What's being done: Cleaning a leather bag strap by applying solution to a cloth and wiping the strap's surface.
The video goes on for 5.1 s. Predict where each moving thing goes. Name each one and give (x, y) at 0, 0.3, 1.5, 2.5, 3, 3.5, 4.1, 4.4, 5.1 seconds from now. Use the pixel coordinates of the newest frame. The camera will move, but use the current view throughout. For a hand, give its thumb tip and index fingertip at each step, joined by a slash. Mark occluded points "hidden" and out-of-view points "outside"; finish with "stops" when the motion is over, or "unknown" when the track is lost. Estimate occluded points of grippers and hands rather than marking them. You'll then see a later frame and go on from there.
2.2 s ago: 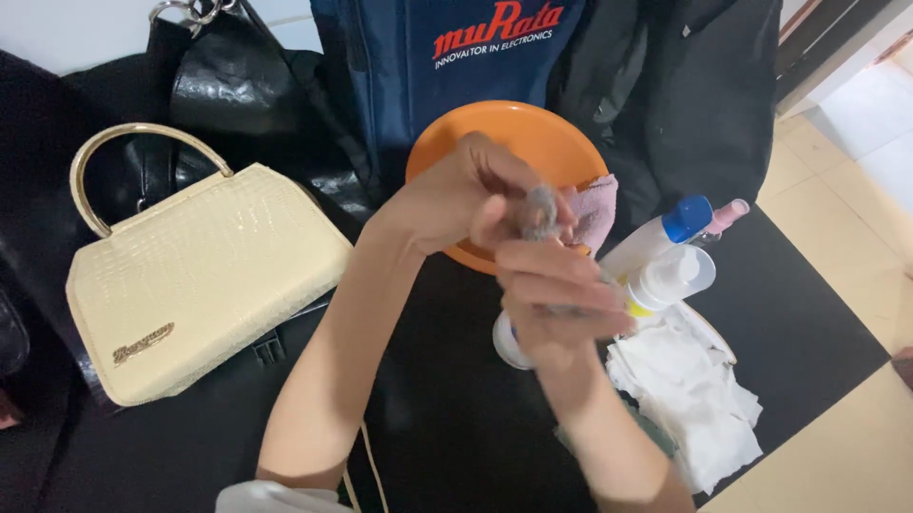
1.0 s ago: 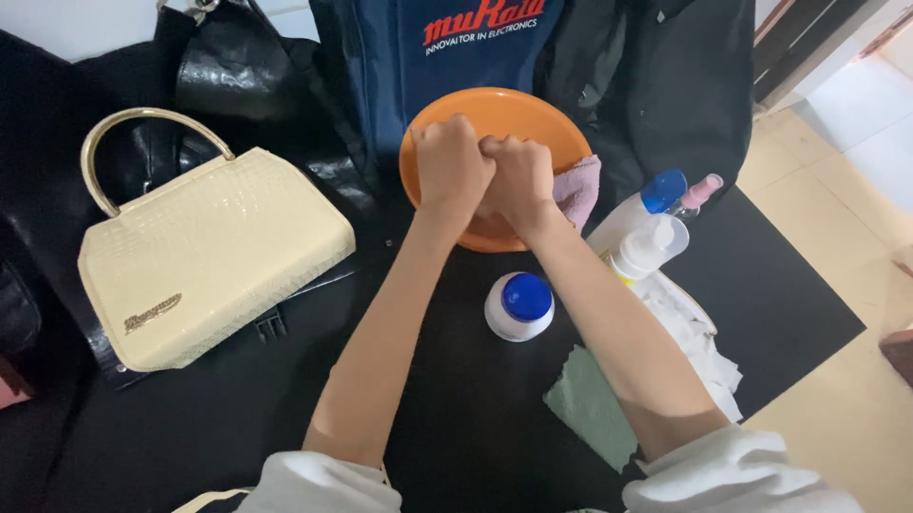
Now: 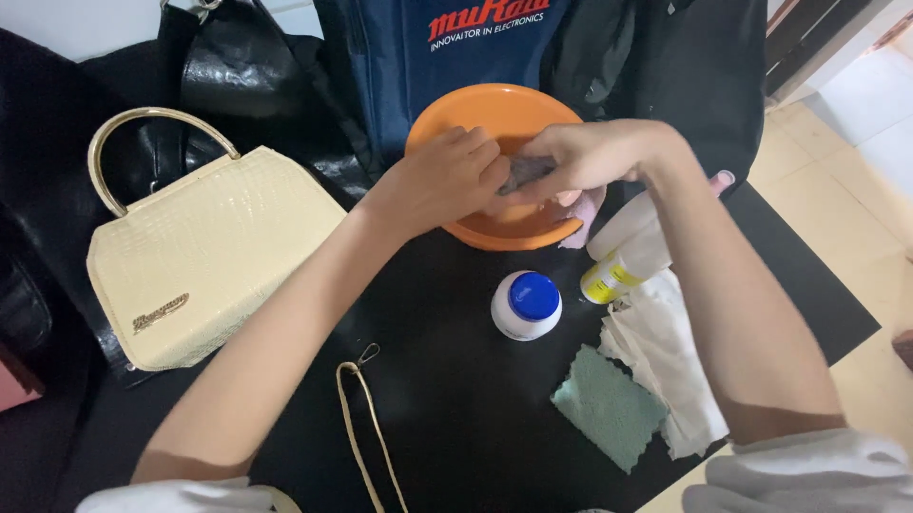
gray and pink cloth: (525, 172) (524, 145) (495, 142) (501, 117) (525, 168) (524, 174) (523, 180) (503, 155) (479, 173)
left hand: (500, 172)/(514, 131) (500, 161)/(515, 129) (485, 132)/(484, 152) (495, 110)/(506, 110) (506, 139)/(523, 119) (559, 161)/(570, 155) (509, 143)/(520, 163) (495, 150)/(499, 147) (468, 163)/(473, 161)
right hand: (506, 205)/(533, 209) (521, 120)/(530, 158) (520, 154)/(534, 161) (525, 160)/(522, 84) (589, 150)/(493, 205) (588, 159)/(570, 145) (511, 186)/(533, 216) (496, 185)/(508, 184) (504, 184)/(499, 167)

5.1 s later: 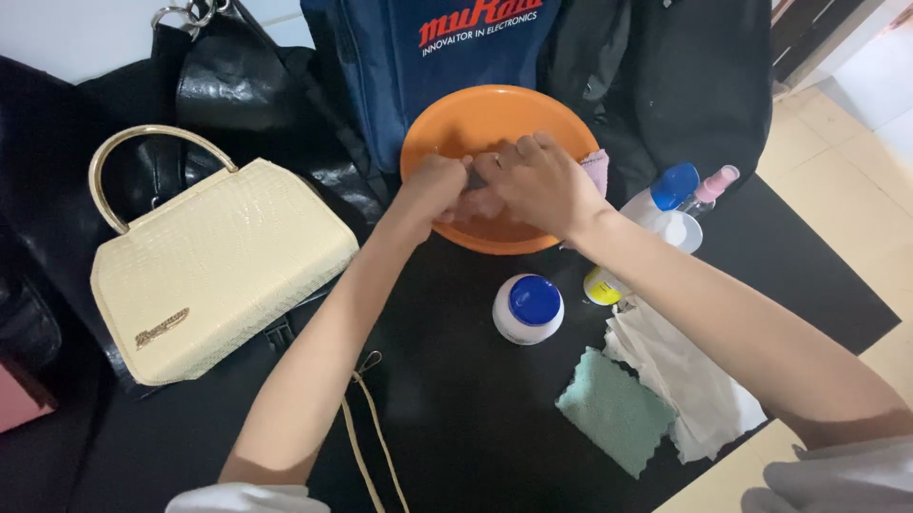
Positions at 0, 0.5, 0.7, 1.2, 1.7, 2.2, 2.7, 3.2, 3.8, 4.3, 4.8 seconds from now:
gray and pink cloth: (475, 177) (490, 134) (513, 152) (520, 154) (486, 136) (477, 131) (510, 105) (509, 244) (513, 175) (501, 192) (541, 202)
left hand: (463, 167)/(469, 164) (461, 109)/(471, 158) (469, 130)/(534, 142) (533, 119)/(542, 119) (492, 119)/(471, 130) (486, 111)/(471, 119) (478, 102)/(480, 77) (452, 204)/(504, 211) (503, 154)/(516, 136) (592, 220)/(481, 152) (567, 214)/(538, 156)
right hand: (502, 187)/(495, 170) (493, 148)/(502, 145) (531, 187)/(512, 177) (516, 182)/(500, 202) (501, 167)/(499, 165) (493, 168)/(493, 156) (568, 178)/(539, 177) (552, 243)/(489, 219) (495, 202)/(504, 190) (526, 219)/(522, 231) (574, 224)/(576, 218)

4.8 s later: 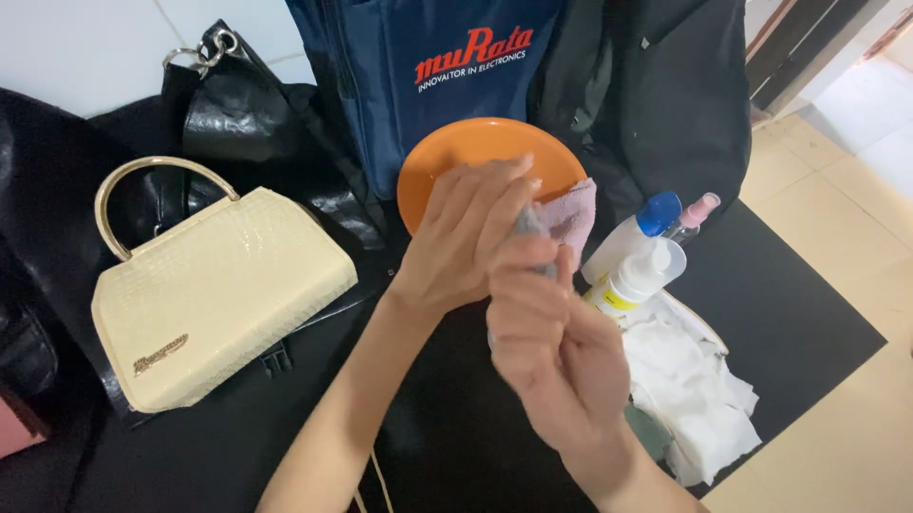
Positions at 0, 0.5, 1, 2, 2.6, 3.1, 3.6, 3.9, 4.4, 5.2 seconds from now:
gray and pink cloth: (532, 232) (540, 308) (506, 221) (484, 209) (489, 198) (431, 252) (406, 274) (401, 292) (455, 305) (461, 286)
pink and gray cloth: (572, 217) (572, 217) (572, 217) (572, 217) (572, 217) (572, 217) (572, 217) (572, 217) (572, 217) (563, 244)
left hand: (556, 243)/(529, 189) (503, 295)/(484, 305) (489, 191)/(481, 245) (476, 204)/(467, 225) (464, 223)/(464, 186) (424, 224)/(428, 231) (358, 232)/(371, 245) (403, 257)/(381, 266) (426, 306)/(402, 255) (456, 268)/(454, 259)
right hand: (563, 253)/(564, 248) (589, 297)/(601, 331) (517, 242)/(535, 282) (500, 195)/(517, 207) (509, 166)/(519, 171) (478, 220)/(476, 215) (463, 275)/(460, 258) (426, 316)/(440, 265) (499, 269)/(498, 256) (531, 233)/(582, 188)

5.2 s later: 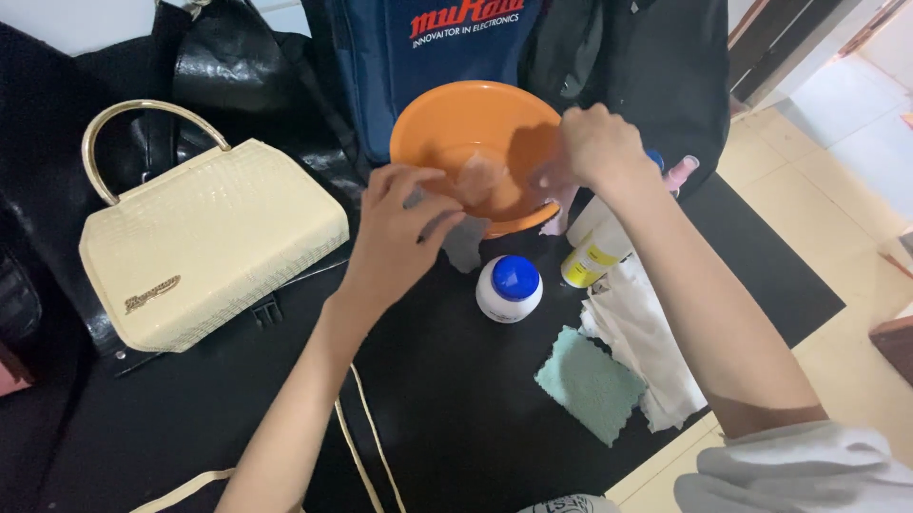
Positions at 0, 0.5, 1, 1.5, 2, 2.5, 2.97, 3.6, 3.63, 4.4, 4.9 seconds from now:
pink and gray cloth: (556, 192) (571, 88) (478, 327) (396, 412) (379, 398) (484, 212) (507, 76) (499, 105) (500, 106) (504, 108) (526, 107)
left hand: (452, 217)/(451, 208) (432, 225)/(436, 215) (435, 294)/(438, 310) (439, 439)/(361, 340) (429, 332)/(418, 347) (499, 215)/(471, 251) (476, 96)/(484, 96) (497, 105)/(503, 81) (501, 105)/(512, 106) (520, 105)/(496, 132) (474, 48)/(566, 61)
right hand: (524, 191)/(574, 149) (617, 97)/(611, 92) (531, 252)/(489, 263) (461, 332)/(411, 363) (447, 353)/(419, 330) (511, 208)/(492, 197) (528, 83)/(515, 88) (524, 89)/(522, 65) (523, 89)/(523, 66) (532, 121)/(522, 100) (581, 170)/(471, 240)

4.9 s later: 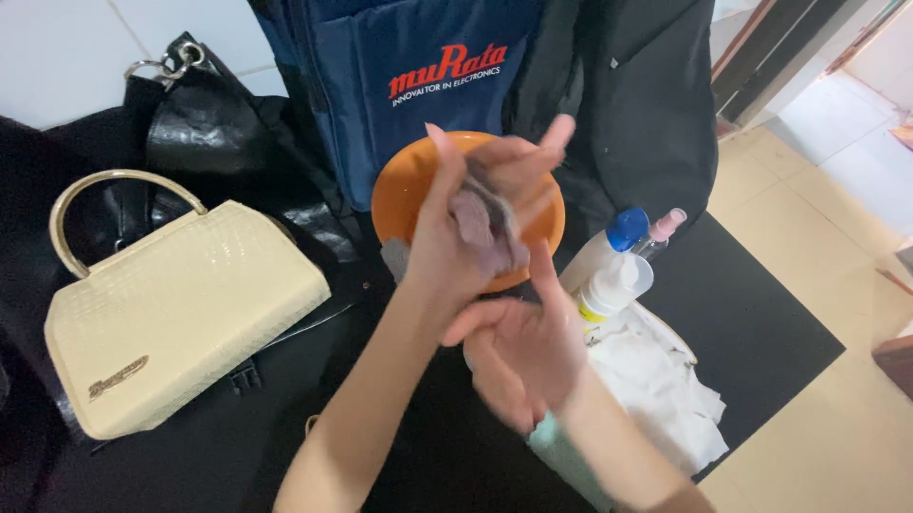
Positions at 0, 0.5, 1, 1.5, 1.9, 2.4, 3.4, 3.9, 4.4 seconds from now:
pink and gray cloth: (485, 218) (534, 214) (505, 237) (502, 194) (482, 184) (472, 193) (500, 224) (502, 197) hidden
left hand: (439, 134)/(533, 147) (494, 179)/(567, 128) (501, 170)/(467, 155) (464, 174)/(455, 192) (467, 208)/(462, 208) (504, 229)/(463, 223) (511, 175)/(531, 156) (482, 153)/(466, 174) (504, 224)/(501, 230)
right hand: (557, 243)/(444, 324) (561, 204)/(578, 244) (529, 189)/(517, 214) (468, 232)/(521, 243) (492, 191)/(506, 185) (475, 162)/(482, 165) (474, 273)/(495, 282) (453, 199)/(493, 175) (466, 148)/(503, 160)

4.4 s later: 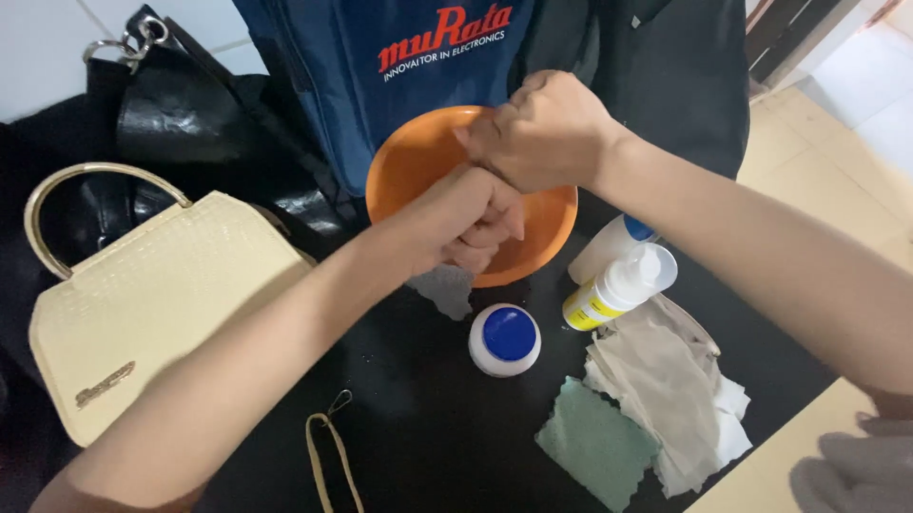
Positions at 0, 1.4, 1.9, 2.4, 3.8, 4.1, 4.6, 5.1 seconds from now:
pink and gray cloth: hidden (486, 188) (508, 157) (513, 275) (394, 467) (326, 473) (310, 458) (306, 484)
left hand: (507, 219)/(503, 226) (487, 205)/(454, 200) outside outside (348, 477)/(335, 497) (289, 485)/(292, 479) (279, 468)/(281, 477) (288, 490)/(281, 497)
right hand: (464, 131)/(507, 143) (502, 201)/(483, 177) (528, 163)/(509, 156) (557, 231)/(503, 235) (420, 418)/(455, 428) (424, 399)/(425, 395) outside outside

